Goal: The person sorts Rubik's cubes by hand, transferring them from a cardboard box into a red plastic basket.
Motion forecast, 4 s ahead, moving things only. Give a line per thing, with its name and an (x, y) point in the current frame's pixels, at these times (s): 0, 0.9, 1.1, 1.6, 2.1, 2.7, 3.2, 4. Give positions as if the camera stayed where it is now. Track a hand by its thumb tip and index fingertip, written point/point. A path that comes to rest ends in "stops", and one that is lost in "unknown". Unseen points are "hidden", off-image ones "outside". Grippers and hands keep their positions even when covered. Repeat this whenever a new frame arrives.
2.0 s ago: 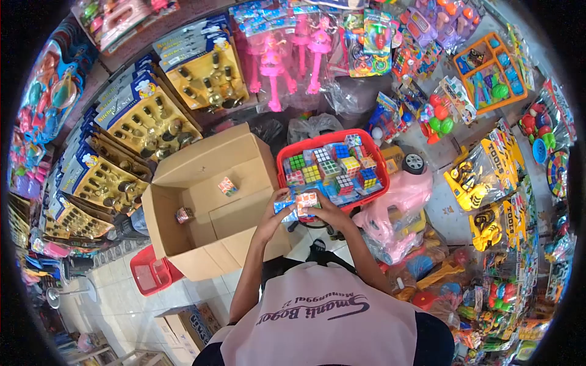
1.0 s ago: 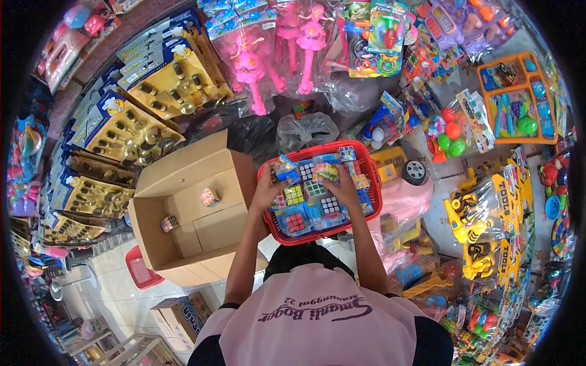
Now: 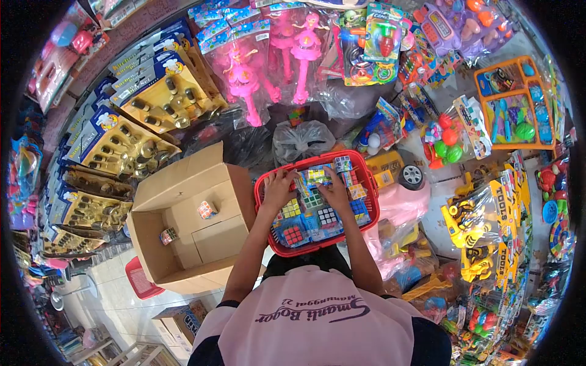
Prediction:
left hand: (292, 195)/(296, 176) (293, 196)/(293, 174) (294, 196)/(291, 170) (291, 201)/(277, 179) (305, 289)/(306, 281) (250, 308)/(250, 305) (190, 312)/(191, 308) (178, 242)/(174, 230)
right hand: (318, 184)/(325, 167) (315, 185)/(324, 169) (313, 185)/(325, 167) (321, 194)/(329, 174) (317, 279)/(315, 271) (285, 283)/(290, 280) (212, 309)/(216, 305) (180, 229)/(180, 222)

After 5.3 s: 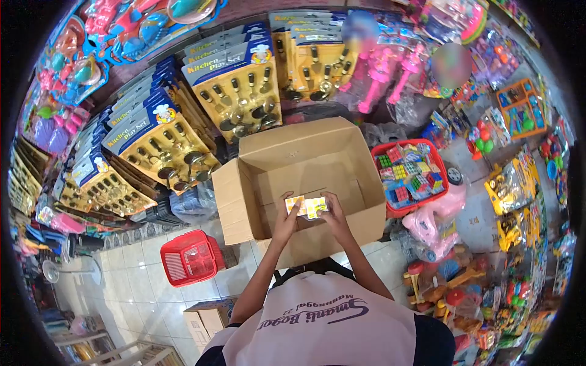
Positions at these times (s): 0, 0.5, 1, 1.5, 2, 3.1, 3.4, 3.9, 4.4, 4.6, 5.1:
wrapped Rubik's cube with reddish-orange face: (295, 206) (340, 217) (404, 214) (408, 184) stops
wrapped Rubik's cube with orange, yellow and green faces: (315, 207) (360, 221) (417, 218) (436, 200) (433, 183) (426, 177) (414, 167) (408, 164) stops
left hand: (298, 203)/(293, 192) (356, 221)/(347, 209) (417, 217)/(413, 206) (421, 193)/(414, 179) (412, 190)/(413, 175) (413, 188)/(416, 175) (415, 186)/(415, 176) (418, 185)/(417, 175) (403, 190)/(393, 182) (397, 187)/(385, 178) (389, 190)/(382, 179)
right hand: (318, 212)/(323, 194) (364, 228)/(368, 210) (423, 212)/(420, 210) (444, 193)/(440, 192) (439, 182)/(439, 176) (433, 178)/(438, 168) (423, 173)/(426, 159) (419, 176)/(426, 158) (441, 178)/(442, 173) (445, 173)/(447, 167) (440, 176)/(445, 167)

